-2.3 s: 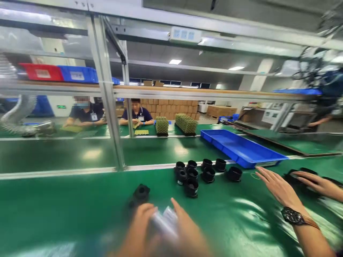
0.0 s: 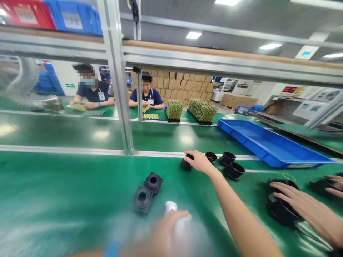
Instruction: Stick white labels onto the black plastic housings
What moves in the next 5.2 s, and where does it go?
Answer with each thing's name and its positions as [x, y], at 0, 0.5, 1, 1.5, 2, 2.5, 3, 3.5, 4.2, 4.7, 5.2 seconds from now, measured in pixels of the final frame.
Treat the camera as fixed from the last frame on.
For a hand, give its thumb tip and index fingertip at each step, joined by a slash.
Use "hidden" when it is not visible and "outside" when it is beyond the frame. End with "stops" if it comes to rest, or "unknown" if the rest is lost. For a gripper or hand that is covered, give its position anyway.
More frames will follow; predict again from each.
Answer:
black plastic housing with white label: [187, 162] [184, 164] [182, 171] [178, 171] stops
sheet of white labels: [178, 225] [179, 224] [179, 224] [179, 226] [178, 226] [188, 221] [182, 222] [183, 223] [182, 228] [184, 227] [185, 228]
left hand: [181, 246]/[185, 215] [182, 247]/[188, 218] [181, 246]/[187, 216] [182, 239]/[180, 202] [182, 221]/[181, 199] [181, 238]/[172, 198] [181, 227]/[180, 208] [176, 231]/[181, 214] [188, 236]/[190, 231] [187, 235]/[187, 235] [187, 237]/[185, 238]
right hand: [185, 157]/[183, 153] [192, 161]/[186, 166] [186, 173]/[179, 167] [176, 178]/[178, 164] [191, 181]/[192, 168] [197, 231]/[195, 226] [195, 232]/[200, 214] [195, 239]/[194, 222] [197, 240]/[195, 232] [197, 238]/[196, 247] [199, 240]/[195, 247]

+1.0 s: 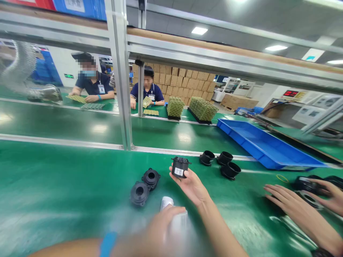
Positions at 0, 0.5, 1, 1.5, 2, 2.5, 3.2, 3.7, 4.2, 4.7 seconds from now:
sheet of white labels: [175, 218] [175, 220] [173, 219] [183, 215] [177, 216] [178, 217] [177, 221] [179, 220] [180, 222] [181, 226]
left hand: [176, 238]/[182, 211] [177, 232]/[176, 197] [178, 215]/[178, 194] [176, 231]/[169, 193] [176, 221]/[177, 203] [171, 224]/[177, 209] [183, 229]/[184, 225] [182, 228]/[182, 228] [182, 230]/[180, 231] [180, 231]/[180, 233]
right hand: [184, 170]/[177, 163] [173, 175]/[176, 161] [188, 178]/[190, 165] [191, 225]/[190, 220] [189, 226]/[195, 209] [189, 232]/[189, 216] [191, 233]/[189, 226] [191, 231]/[190, 239] [193, 233]/[189, 239] [189, 241]/[187, 240]

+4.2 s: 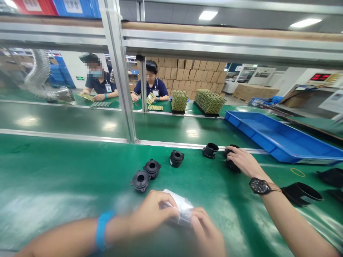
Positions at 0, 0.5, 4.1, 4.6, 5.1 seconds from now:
black plastic housing with white label: [176, 158] [176, 158] [176, 158] [208, 160] [175, 154]
sheet of white labels: [179, 207] [180, 211] [212, 206] stops
left hand: [179, 213]/[178, 215] [178, 214]/[177, 216] [198, 179]/[189, 163] [209, 166]/[216, 160] [169, 157]/[180, 151]
right hand: [191, 217]/[187, 223] [186, 224]/[185, 223] unknown

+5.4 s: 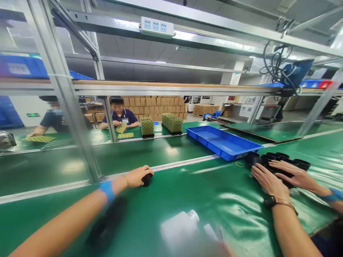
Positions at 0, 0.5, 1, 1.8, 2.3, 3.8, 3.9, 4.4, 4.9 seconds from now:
black plastic housing with white label: [146, 179] [146, 178] [146, 178] [150, 177] [151, 186] [151, 213] [152, 216] [153, 215] [156, 217]
sheet of white labels: [180, 228] [200, 224] [220, 189] stops
small white label: [210, 232] hidden hidden hidden [192, 219] [200, 219] [204, 228] hidden hidden
small white label: [220, 231] hidden hidden hidden [203, 216] [206, 231] [213, 245] hidden hidden
left hand: [140, 183]/[153, 174] outside/[188, 212] [214, 215]/[209, 178] [150, 182]/[155, 170] [155, 179]/[150, 177] [144, 195]/[155, 203] [145, 197]/[155, 204] [145, 205]/[152, 192] [148, 204]/[155, 196]
right hand: [285, 171]/[259, 166] [276, 172]/[258, 164] [286, 177]/[269, 166] [220, 179]/[217, 170] [249, 169]/[243, 157] [193, 224]/[205, 203] [223, 186]/[220, 175] [242, 170]/[239, 164] [233, 169]/[237, 167]

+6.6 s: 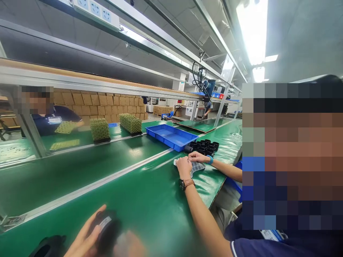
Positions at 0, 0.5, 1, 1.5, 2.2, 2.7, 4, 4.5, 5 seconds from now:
black plastic housing with white label: hidden hidden hidden [109, 226] [106, 212] [144, 194] [95, 200] stops
black plastic housing: [51, 248] [51, 248] [51, 248] [51, 248] [51, 248] [51, 248] [51, 248] [56, 216] outside
small white label: hidden [117, 236] [117, 244] [144, 220] [142, 216] [164, 216] hidden hidden [134, 223]
small white label: hidden hidden hidden [152, 222] [159, 206] [174, 216] hidden hidden [146, 218]
right hand: [188, 158]/[185, 161] [188, 158]/[182, 161] [195, 163]/[186, 161] [184, 154]/[177, 153] [185, 158]/[185, 163] [186, 157]/[186, 163] unknown

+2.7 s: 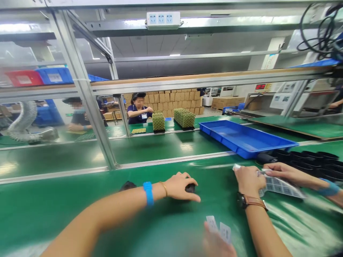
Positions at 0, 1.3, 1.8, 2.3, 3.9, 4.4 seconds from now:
black plastic housing with white label: [190, 188] [152, 174] stops
black plastic housing: [129, 188] [129, 188] [131, 173] [143, 224] [152, 243] [154, 228]
small white label: [212, 224] hidden hidden [177, 205] [182, 223] [189, 214]
small white label: [225, 232] hidden hidden [188, 208] [182, 212] [191, 212]
left hand: [198, 201]/[198, 185] [143, 179]/[147, 156] [131, 168]/[138, 167] [137, 204]/[148, 219] [146, 227]/[159, 241] [148, 238]/[154, 224]

